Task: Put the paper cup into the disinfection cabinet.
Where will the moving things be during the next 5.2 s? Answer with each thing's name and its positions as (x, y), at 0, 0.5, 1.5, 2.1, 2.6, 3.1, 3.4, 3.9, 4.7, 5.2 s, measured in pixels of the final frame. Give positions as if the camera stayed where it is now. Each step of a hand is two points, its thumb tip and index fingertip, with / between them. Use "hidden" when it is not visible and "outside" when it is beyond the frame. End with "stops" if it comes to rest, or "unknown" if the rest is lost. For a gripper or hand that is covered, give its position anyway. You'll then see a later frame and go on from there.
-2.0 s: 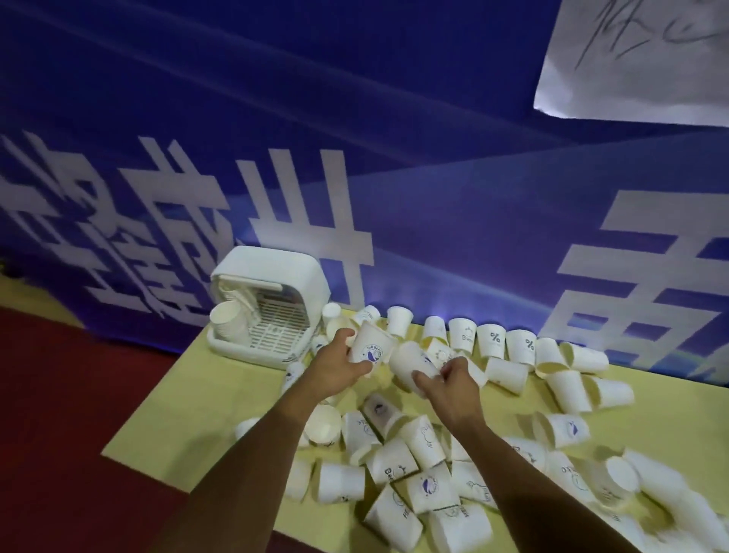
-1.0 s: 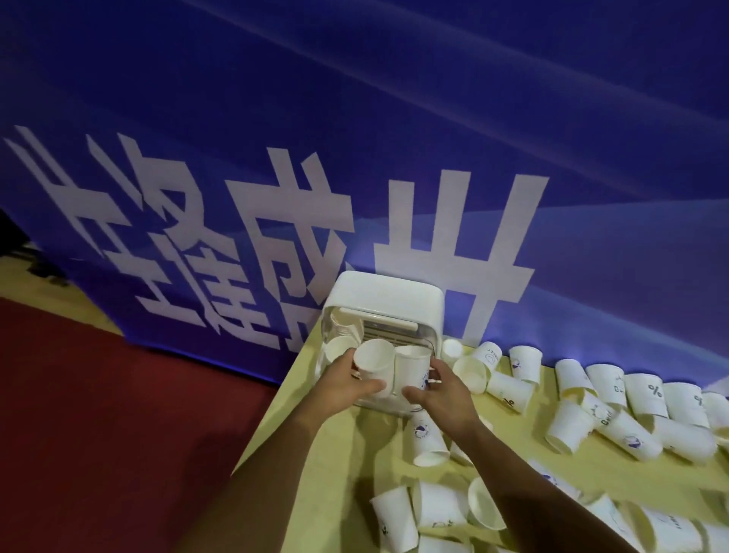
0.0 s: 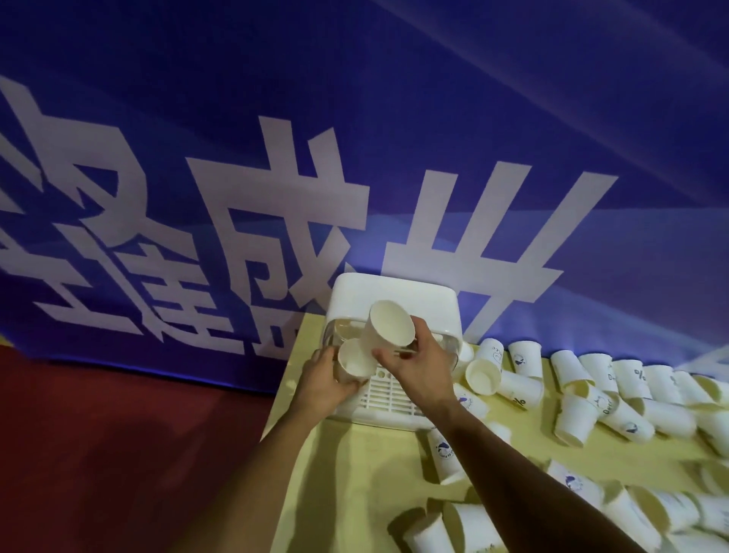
white paper cup with blue logo: (355, 360) (343, 374) hidden hidden hidden hidden hidden hidden hidden hidden
white paper cup with blue logo: (387, 328) (364, 358) (351, 371) (350, 374) stops
left hand: (367, 382)/(344, 350) (356, 393)/(338, 354) (352, 386)/(344, 350) (349, 387)/(340, 354) (401, 393)/(383, 368) (525, 424)/(500, 393) (603, 441)/(577, 411) (726, 447)/(694, 423) outside/(693, 374) (713, 395)/(686, 373)
right hand: (374, 350)/(395, 321) (351, 382)/(372, 344) (364, 378)/(368, 359) (369, 383)/(380, 367) (441, 411)/(448, 385) (582, 447)/(585, 418) (669, 471)/(675, 446) outside outside outside/(727, 380)

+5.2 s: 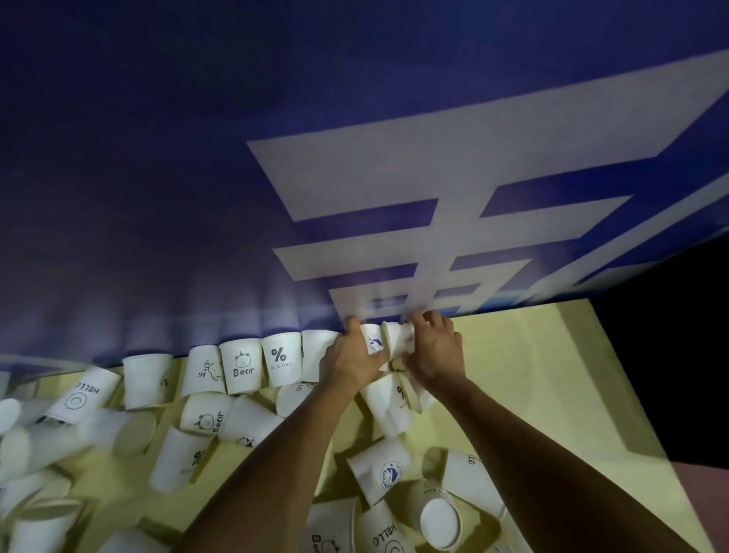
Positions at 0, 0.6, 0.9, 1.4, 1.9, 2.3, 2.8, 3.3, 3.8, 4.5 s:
white paper cup with blue logo: (371, 340) (371, 352) (355, 350) (240, 437) outside outside outside outside outside hidden
white paper cup: (398, 339) (404, 348) (395, 348) (307, 405) (75, 542) outside outside outside outside outside
left hand: (385, 349)/(360, 325) (381, 358)/(358, 328) (364, 353)/(341, 316) (254, 442)/(203, 418) outside outside outside outside outside outside
right hand: (405, 349)/(410, 319) (406, 364)/(418, 336) (396, 364)/(413, 333) (303, 430)/(333, 373) outside/(141, 474) outside outside outside outside outside

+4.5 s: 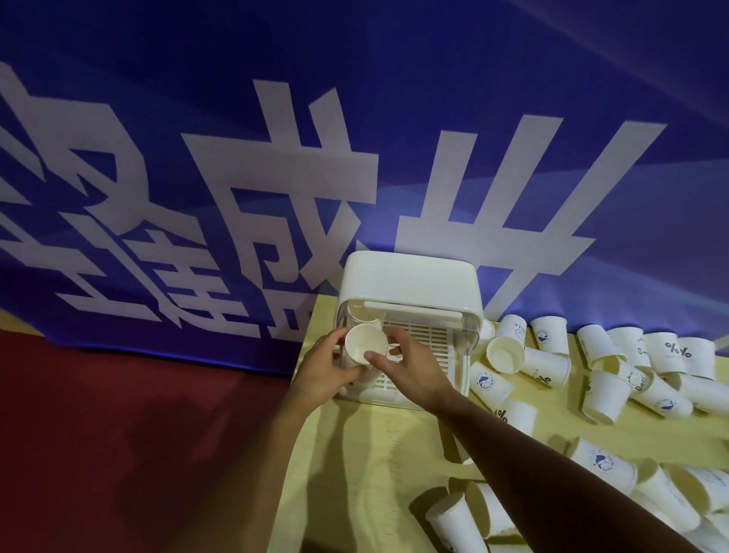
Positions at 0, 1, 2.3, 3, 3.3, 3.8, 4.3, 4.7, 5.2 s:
white paper cup: (367, 344) (366, 353) (376, 359) stops
white paper cup with percent sign: outside outside outside outside outside outside outside outside (577, 426)
white paper cup with percent sign: outside outside outside outside outside outside outside outside (622, 412)
left hand: (370, 368)/(354, 327) (370, 377)/(354, 336) (694, 461)/(663, 421) outside outside outside outside outside/(701, 387) (602, 432)/(542, 381)
right hand: (365, 354)/(379, 331) (393, 373)/(403, 344) outside outside outside outside outside outside (639, 434)/(617, 384)

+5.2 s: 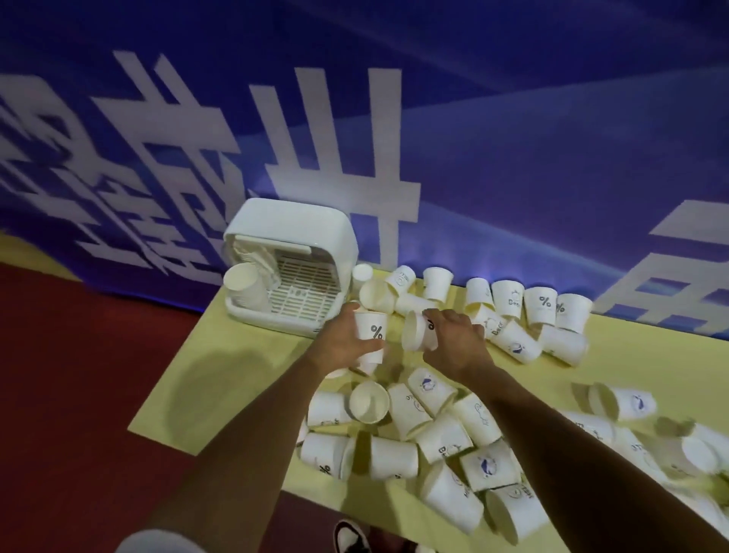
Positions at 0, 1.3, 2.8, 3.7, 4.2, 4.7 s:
white paper cup with percent sign: (370, 336) (233, 263) hidden hidden hidden hidden
white paper cup with percent sign: (419, 332) (251, 251) (241, 270) stops
left hand: (385, 341)/(359, 303) (241, 281)/(230, 243) (246, 289)/(243, 272) (244, 325)/(239, 307) (348, 373)/(338, 353) (428, 393)/(420, 365)
right hand: (427, 350)/(427, 311) (238, 267)/(266, 249) (243, 270)/(254, 267) (262, 317)/(286, 310) (372, 380)/(393, 366) (465, 406)/(483, 395)

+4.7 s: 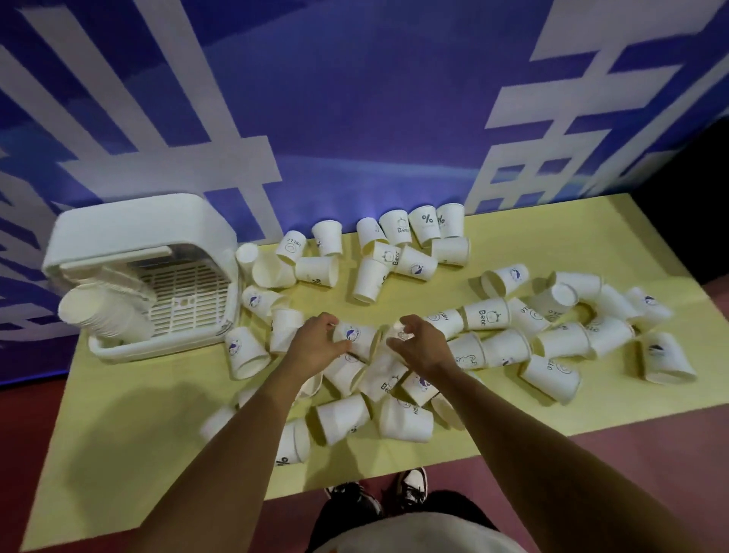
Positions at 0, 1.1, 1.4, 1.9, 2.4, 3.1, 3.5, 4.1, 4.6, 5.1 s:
white paper cup with blue logo: (355, 339) (359, 316) (334, 316) (230, 305) (149, 301) (156, 304) (154, 309) (131, 318) (122, 320) hidden
white paper cup with line drawing: (396, 339) (394, 314) (377, 296) (283, 303) (190, 302) (188, 296) (183, 296) (142, 294) (124, 295) (127, 303)
left hand: (353, 344)/(337, 322) (364, 333)/(352, 304) (340, 334)/(321, 308) (243, 324)/(222, 298) (167, 318)/(148, 295) (181, 318)/(157, 302) (178, 325)/(153, 304) (148, 342)/(145, 315) (140, 351)/(142, 341) (138, 357)/(132, 347)
right hand: (389, 340)/(401, 323) (393, 327)/(402, 293) (372, 308)/(384, 282) (279, 317)/(296, 286) (184, 317)/(207, 284) (184, 308)/(209, 274) (180, 309)/(205, 276) (143, 312)/(163, 279) (127, 317)/(147, 279) (143, 330)/(160, 292)

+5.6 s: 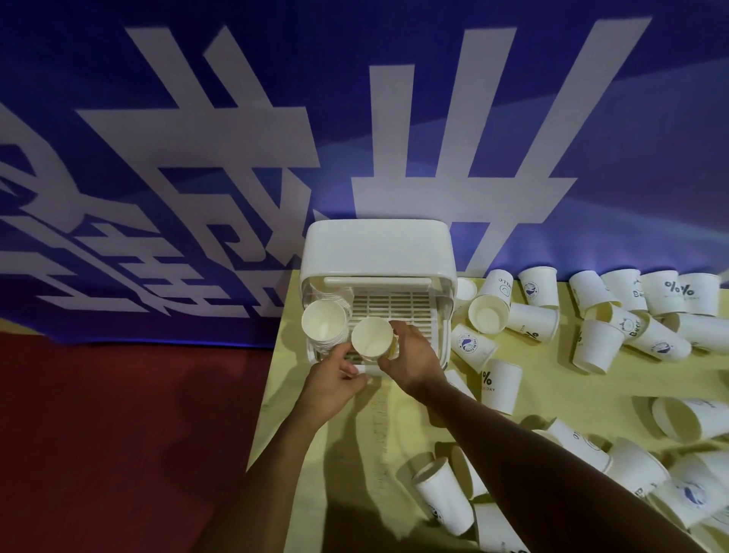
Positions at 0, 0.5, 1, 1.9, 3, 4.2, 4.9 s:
white paper cup with line drawing: (372, 340) (373, 339) (373, 339) (405, 350) hidden hidden hidden
left hand: (369, 377)/(362, 344) (371, 379)/(363, 342) (374, 376)/(370, 340) (510, 403)/(482, 372) outside outside outside
right hand: (378, 357)/(388, 324) (381, 357)/(387, 330) (380, 355)/(386, 330) (557, 390)/(549, 349) outside outside outside

